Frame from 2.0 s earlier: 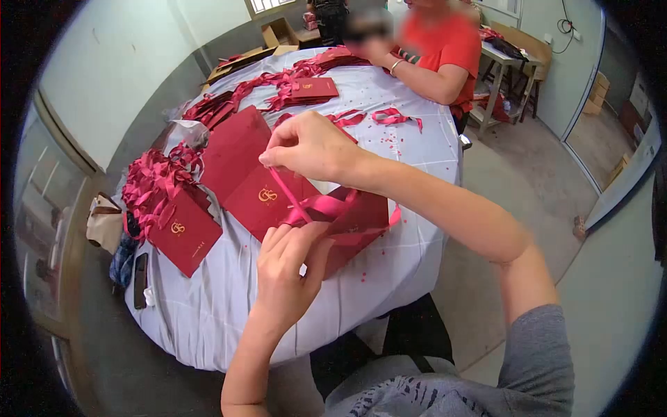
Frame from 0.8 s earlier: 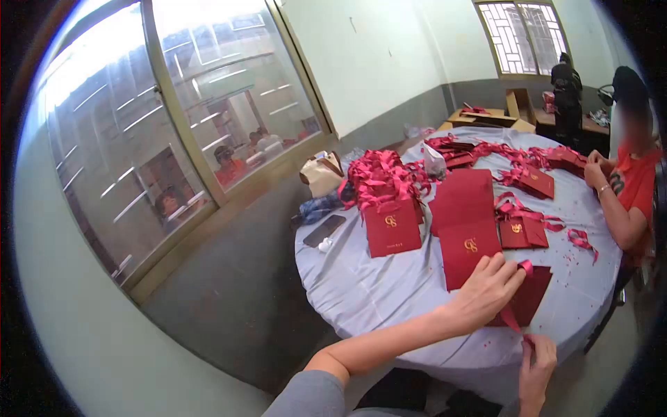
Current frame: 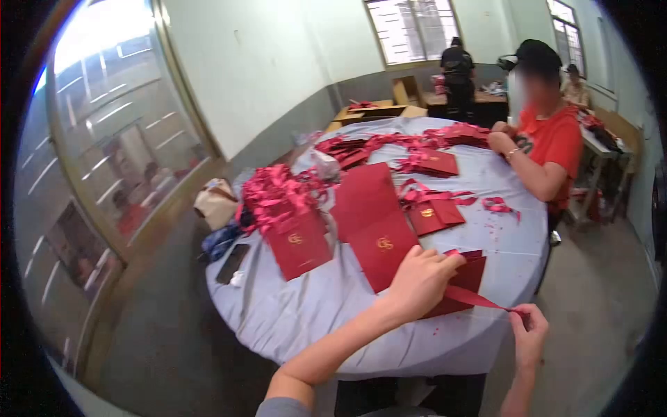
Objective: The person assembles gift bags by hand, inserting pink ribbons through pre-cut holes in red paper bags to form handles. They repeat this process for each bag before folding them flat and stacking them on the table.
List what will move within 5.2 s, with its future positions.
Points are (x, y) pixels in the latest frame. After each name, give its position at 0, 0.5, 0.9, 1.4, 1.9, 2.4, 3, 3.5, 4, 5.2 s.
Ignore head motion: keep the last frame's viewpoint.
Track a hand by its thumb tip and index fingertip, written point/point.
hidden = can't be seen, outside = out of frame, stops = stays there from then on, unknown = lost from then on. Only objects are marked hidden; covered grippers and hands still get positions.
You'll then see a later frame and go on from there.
red paper gift bag with gold logo: (456, 281) (422, 281) (411, 279) (409, 280) (422, 274) (424, 282) (428, 287) (430, 279) (437, 281) (442, 287)
pink satin ribbon: (472, 298) (483, 275) (494, 269) (496, 278) (437, 297) (417, 290) (419, 296) (453, 292) (452, 287) (458, 300)
left hand: (451, 273)/(459, 263) (440, 282)/(436, 277) (441, 279)/(437, 270) (439, 271)/(434, 271) (417, 257)/(421, 250) (414, 259)/(421, 250) (422, 268)/(429, 258) (432, 276)/(433, 262) (436, 284)/(446, 273) (439, 286)/(436, 282)
right hand: (511, 315)/(515, 313) (519, 291)/(516, 280) (529, 287)/(524, 273) (540, 299)/(532, 276) (459, 282)/(451, 278) (440, 272)/(442, 274) (438, 275)/(441, 276) (446, 279)/(450, 281) (454, 285)/(461, 287) (448, 276)/(451, 278)

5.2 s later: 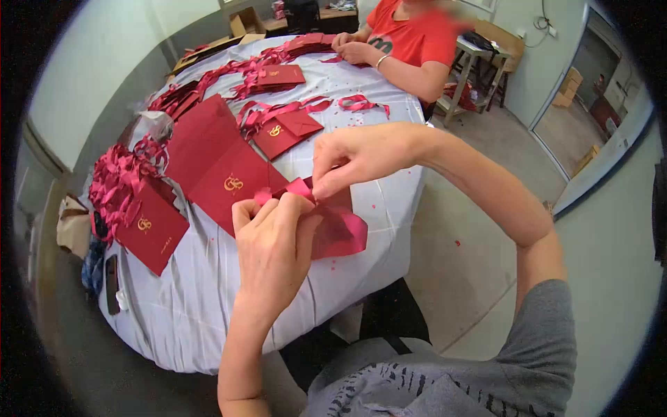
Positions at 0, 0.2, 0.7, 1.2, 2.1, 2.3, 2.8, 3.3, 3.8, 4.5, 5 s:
red paper gift bag with gold logo: (318, 217) (329, 218) (326, 217) (334, 212) (334, 217) (334, 218) (338, 218) (318, 215) (300, 226) (302, 221) (322, 217)
pink satin ribbon: (346, 224) (349, 224) (336, 213) (316, 159) (316, 168) (327, 160) (324, 166) (330, 166) (335, 143) (338, 141) (315, 166)
left hand: (313, 216)/(306, 213) (314, 215)/(310, 208) (311, 210)/(309, 200) (323, 214)/(318, 206) (323, 212)/(317, 209) (320, 210)/(315, 206) (321, 208)/(318, 205) (320, 213)/(313, 213) (318, 213)/(309, 218) (326, 209)/(309, 216) (323, 205)/(313, 203)
right hand: (320, 199)/(326, 200) (317, 199)/(326, 193) (308, 185)/(309, 187) (313, 95)/(305, 105) (309, 157)/(302, 163) (316, 172)/(311, 167) (315, 183)/(316, 176) (316, 174)/(318, 168) (326, 142)/(326, 134) (338, 133)/(328, 116) (327, 149)/(308, 152)

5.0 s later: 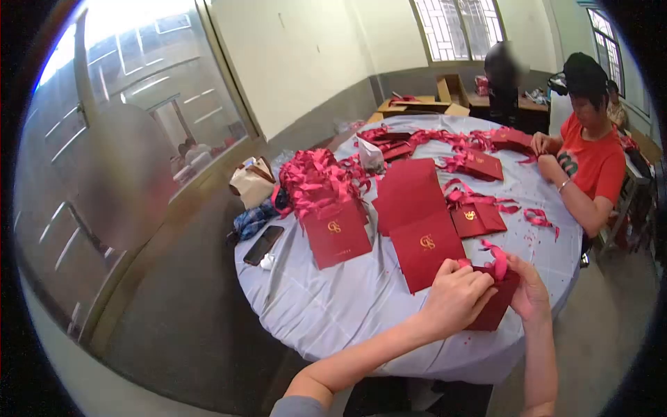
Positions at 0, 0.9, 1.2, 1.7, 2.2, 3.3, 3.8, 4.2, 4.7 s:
red paper gift bag with gold logo: (486, 298) (503, 306) (479, 303) (464, 308) (472, 342) (463, 338) (461, 331) (455, 328) (454, 320)
pink satin ribbon: (497, 261) (526, 273) (499, 271) (489, 276) (504, 292) (492, 292) (475, 310) (468, 313) (472, 303)
left hand: (491, 290)/(486, 286) (175, 195)/(171, 185) (236, 216)/(237, 207) (439, 312)/(454, 284) (486, 319)/(486, 310) (474, 316)/(471, 313) (450, 316)/(441, 280) (445, 314)/(445, 292) (449, 309)/(456, 294)
right hand: (510, 252)/(497, 248) (543, 264)/(538, 253) (517, 255)/(519, 242) (506, 265)/(502, 257) (496, 302)/(498, 290) (484, 298)/(484, 296) (492, 293)/(500, 289) (493, 295)/(497, 291) (504, 283)/(504, 284)

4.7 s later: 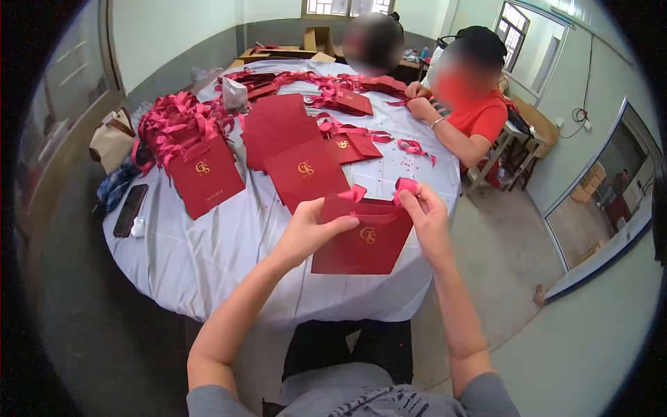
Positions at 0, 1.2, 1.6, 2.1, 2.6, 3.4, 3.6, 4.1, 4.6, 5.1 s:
red paper gift bag with gold logo: (363, 236) (354, 245) (359, 248) (362, 253) (364, 262) (366, 251) (360, 242) (358, 243) (362, 260) (356, 267)
pink satin ribbon: (375, 216) (349, 216) (359, 221) (352, 215) (357, 225) (368, 225) (360, 218) (360, 213) (355, 228) (349, 235)
left hand: (356, 223)/(357, 209) (350, 228)/(344, 204) (350, 227)/(338, 195) (353, 233)/(339, 201) (352, 235)/(348, 228) (349, 225)/(348, 222) (343, 218)/(342, 214) (344, 217)/(347, 216) (314, 192)/(323, 191) (298, 183)/(315, 178)
right hand: (406, 192)/(405, 193) (336, 185)/(338, 178) (343, 179)/(349, 189) (334, 177)/(326, 185) (340, 168)/(338, 175) (462, 100)/(458, 99) (431, 144)/(430, 173) (379, 185)/(373, 205) (371, 198)/(381, 211) (363, 208)/(372, 214)

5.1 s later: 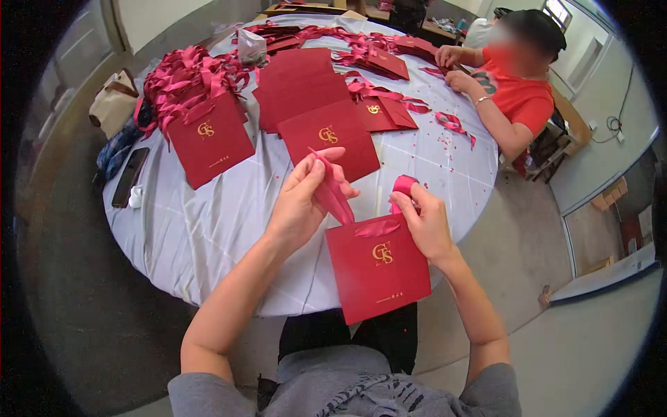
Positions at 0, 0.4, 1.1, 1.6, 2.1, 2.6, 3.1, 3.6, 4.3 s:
red paper gift bag with gold logo: (379, 267) (364, 269) (373, 277) (391, 266) (378, 263) (375, 264) (383, 278) (385, 286) (385, 284)
pink satin ribbon: (375, 227) (365, 228) (371, 238) (394, 227) (378, 225) (378, 226) (381, 237) (372, 244) (373, 242)
left hand: (318, 158)/(340, 151) (329, 177)/(324, 139) (384, 281)/(409, 257) (390, 284)/(399, 269) (393, 284)/(404, 270) (394, 286)/(399, 273) (393, 291)/(405, 261) stops
right hand: (395, 194)/(405, 202) (400, 200)/(403, 195) (422, 191)/(429, 177) (400, 230)/(400, 225) (401, 232)/(404, 231) (396, 226)/(398, 223) (392, 217)/(390, 212) (347, 214)/(355, 212) (349, 201)/(354, 200)

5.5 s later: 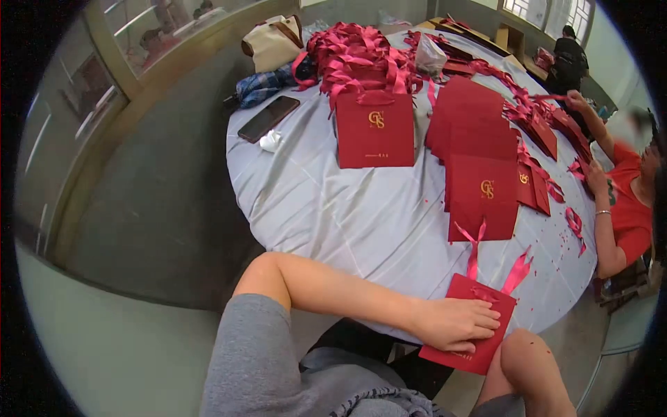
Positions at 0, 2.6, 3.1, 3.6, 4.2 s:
red paper gift bag with gold logo: (469, 324) (469, 324) (469, 324) (469, 324) (455, 317)
pink satin ribbon: (484, 295) (484, 295) (484, 295) (484, 295) (471, 284)

